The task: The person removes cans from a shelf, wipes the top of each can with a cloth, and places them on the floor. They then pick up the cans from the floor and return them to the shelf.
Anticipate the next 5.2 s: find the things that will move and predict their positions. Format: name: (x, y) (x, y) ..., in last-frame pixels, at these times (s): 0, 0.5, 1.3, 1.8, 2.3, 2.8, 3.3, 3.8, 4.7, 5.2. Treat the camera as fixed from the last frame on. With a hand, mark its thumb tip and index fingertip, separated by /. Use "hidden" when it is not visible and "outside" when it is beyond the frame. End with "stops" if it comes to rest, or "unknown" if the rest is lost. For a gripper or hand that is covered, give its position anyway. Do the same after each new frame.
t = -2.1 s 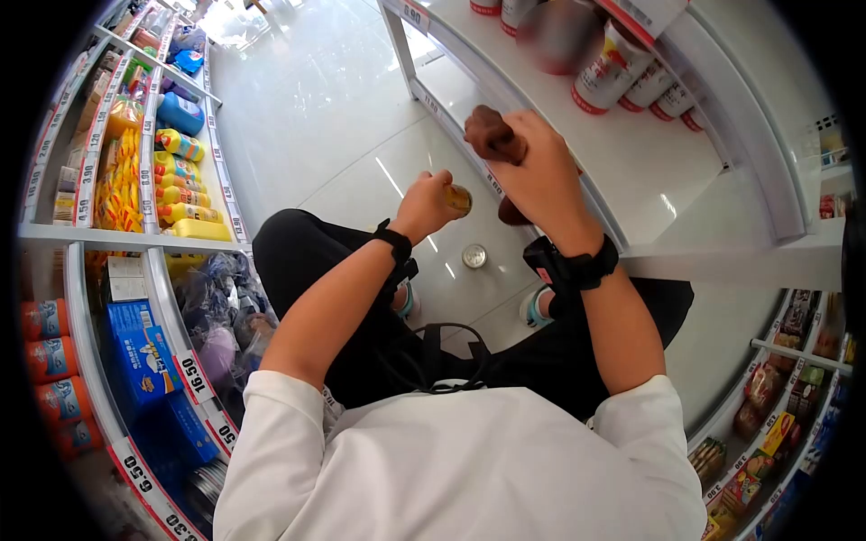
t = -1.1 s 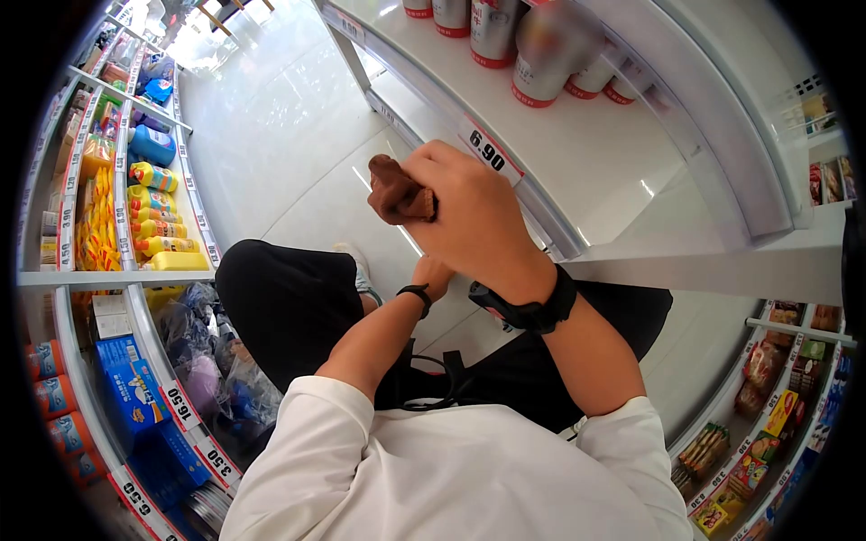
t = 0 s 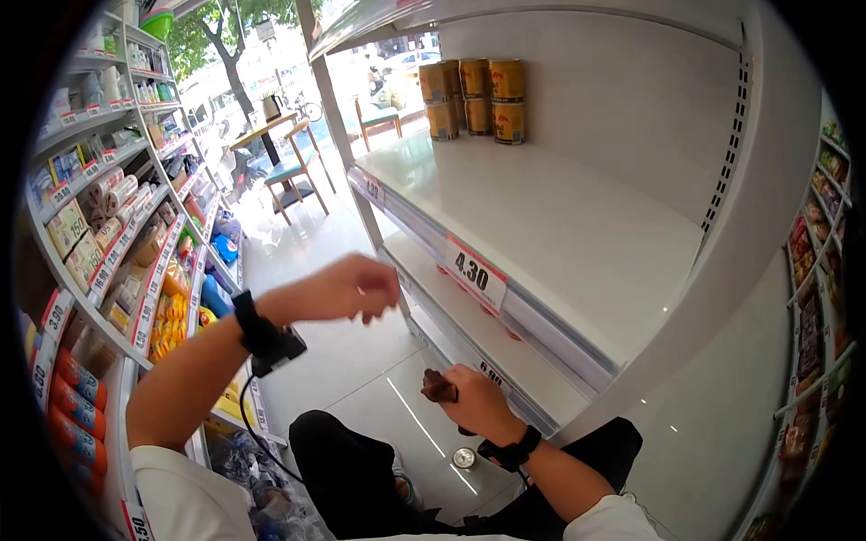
brown cloth: (438, 387) (422, 402) (421, 402) (421, 402) (422, 399) (423, 417) (440, 405) (428, 407) (458, 372) (451, 379)
stacked pair of gold cans: (507, 101) (507, 101) (507, 101) (511, 105) (509, 108) (382, 155) (384, 335) (368, 355) (422, 395) (416, 396)
left hand: (394, 302)/(396, 308) (480, 86)/(478, 82) (503, 65)/(504, 79) (531, 108)/(503, 99) (525, 116)/(500, 106) (413, 168)/(396, 146) (407, 353)/(394, 320) (394, 365)/(383, 335) (437, 410)/(418, 378) (435, 413)/(419, 385)
right hand: (434, 391)/(442, 383) (423, 403)/(427, 396) (425, 400)/(425, 394) (424, 401)/(424, 394) (420, 400)/(429, 392) (409, 391)/(408, 397) (441, 361)/(432, 357) (422, 376)/(424, 365) (447, 377)/(447, 360) (438, 382)/(438, 357)

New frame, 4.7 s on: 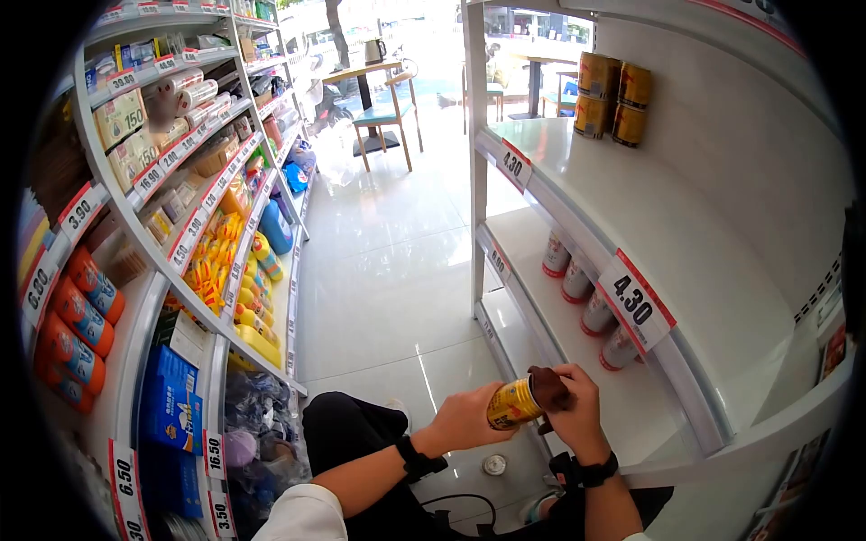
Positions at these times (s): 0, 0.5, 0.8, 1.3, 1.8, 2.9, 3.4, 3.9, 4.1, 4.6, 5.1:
brown cloth: (548, 392) (537, 397) (525, 401) (521, 399) (530, 405) (522, 415) (522, 411) (527, 395) (533, 399) (526, 406) (526, 411)
stacked pair of gold cans: (503, 407) (494, 405) (484, 409) (482, 403) (481, 397) (478, 396) (478, 417) (482, 411) (484, 404) (481, 421) (481, 425)
left hand: (511, 425)/(501, 386) (506, 426)/(496, 391) (497, 430)/(487, 398) (493, 420)/(483, 388) (483, 410)/(478, 379) (489, 413)/(479, 375) (494, 441)/(496, 406) (492, 427)/(485, 395) (489, 420)/(483, 386) (493, 442)/(493, 410) (495, 452)/(503, 420)
right hand: (535, 394)/(541, 376) (524, 397)/(529, 369) (510, 412)/(513, 387) (504, 414)/(516, 382) (515, 392)/(520, 387) (514, 398)/(510, 384) (509, 425)/(516, 392) (512, 406)/(526, 386) (514, 399)/(522, 384) (507, 417)/(515, 371) (507, 422)/(510, 398)

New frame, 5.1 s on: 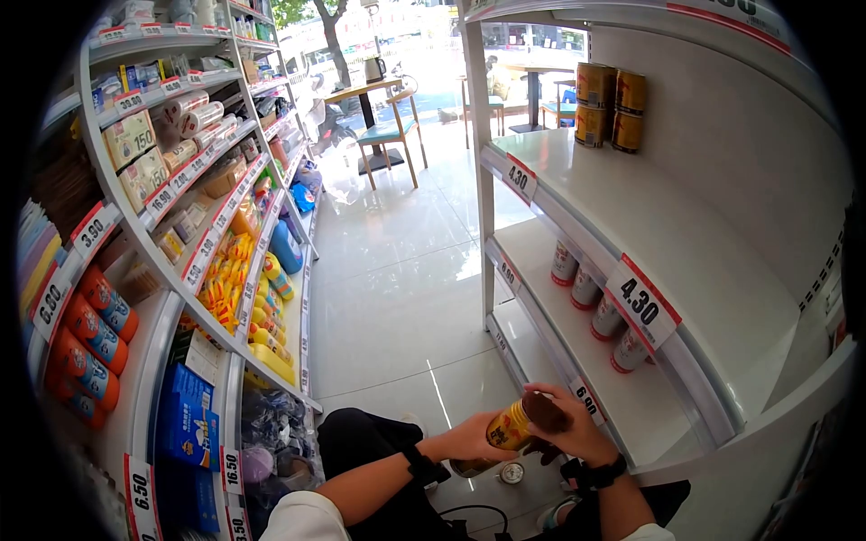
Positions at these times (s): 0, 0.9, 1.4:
left hand: (516, 457)/(523, 426) (509, 435)/(497, 408) (507, 433)/(493, 406)

